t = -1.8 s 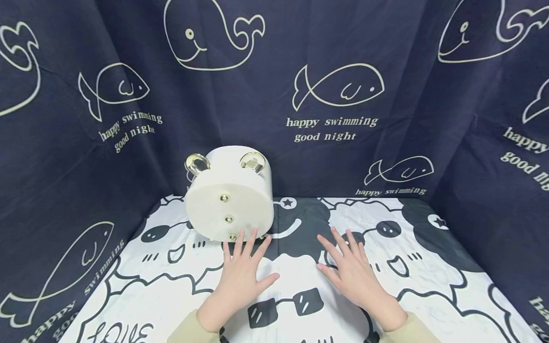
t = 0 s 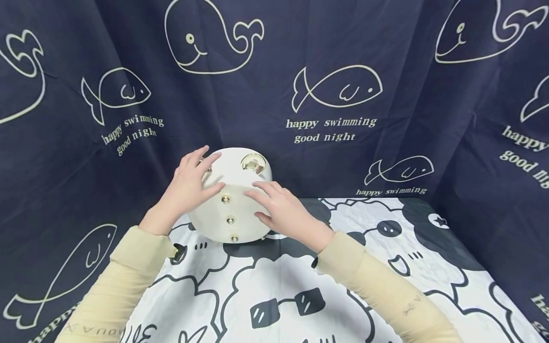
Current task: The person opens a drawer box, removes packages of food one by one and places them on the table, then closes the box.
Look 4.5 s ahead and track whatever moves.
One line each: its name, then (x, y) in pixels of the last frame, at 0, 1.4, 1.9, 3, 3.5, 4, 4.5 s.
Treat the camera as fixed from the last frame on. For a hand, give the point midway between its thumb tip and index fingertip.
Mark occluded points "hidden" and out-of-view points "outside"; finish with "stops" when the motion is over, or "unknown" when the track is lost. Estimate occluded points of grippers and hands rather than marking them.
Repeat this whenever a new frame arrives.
left hand: (225, 169) (209, 159) stops
right hand: (255, 204) (229, 203) (229, 201) (227, 200) (226, 202) (226, 205) (226, 211)

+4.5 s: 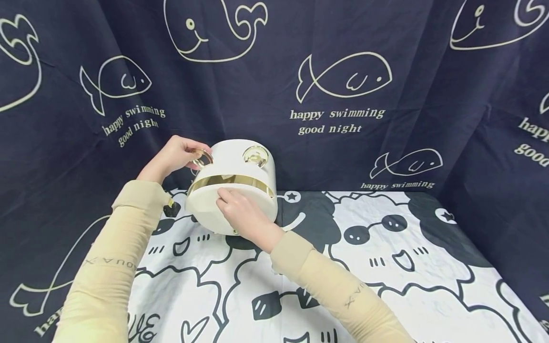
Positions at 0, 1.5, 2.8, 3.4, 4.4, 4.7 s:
white top drawer with gold knob: (227, 190) (228, 207) (224, 210) stops
right hand: (228, 204) (228, 227) (218, 226) (223, 217) (254, 204) (256, 208)

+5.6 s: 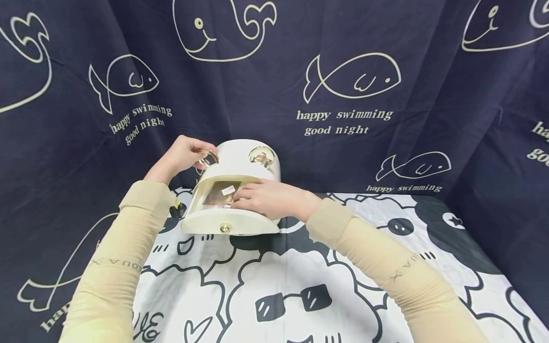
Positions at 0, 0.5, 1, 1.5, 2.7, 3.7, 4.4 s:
clear food packet with brown contents: (229, 194) (229, 193) (228, 192) (221, 188) (217, 181) (222, 172) (258, 157)
right hand: (245, 210) (242, 207) (240, 201) (241, 187) (245, 172) (255, 160) (296, 146)

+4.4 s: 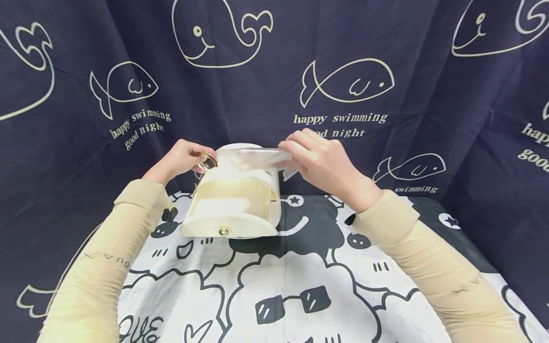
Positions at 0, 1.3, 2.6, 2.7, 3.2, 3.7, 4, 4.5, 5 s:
clear food packet with brown contents: (256, 159) (309, 168) (306, 196) stops
right hand: (293, 148) (333, 166) (328, 193) (327, 193) (327, 198) (331, 204) (331, 204) (325, 196) (326, 199)

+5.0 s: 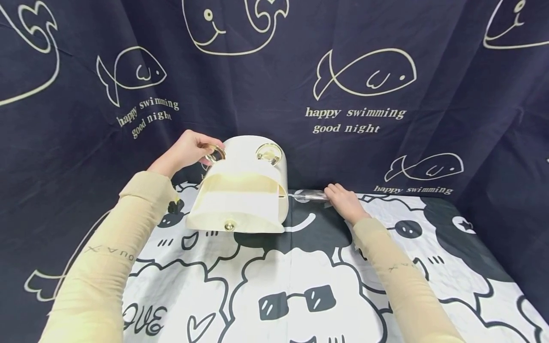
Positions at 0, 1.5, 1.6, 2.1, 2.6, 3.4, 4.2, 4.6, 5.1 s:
right hand: (335, 197) (338, 220) (337, 221) (337, 219) (331, 213) (316, 212) (294, 220) (277, 225) (257, 235)

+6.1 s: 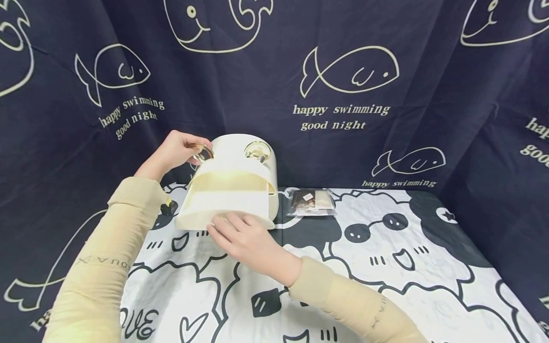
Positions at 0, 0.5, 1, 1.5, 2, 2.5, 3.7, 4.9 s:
white top drawer with gold knob: (226, 203) (226, 202) (227, 201) (228, 199) (228, 193) (229, 186) stops
right hand: (219, 228) (222, 225) (223, 222) (224, 220) (226, 209) (228, 199) (230, 190) (234, 196)

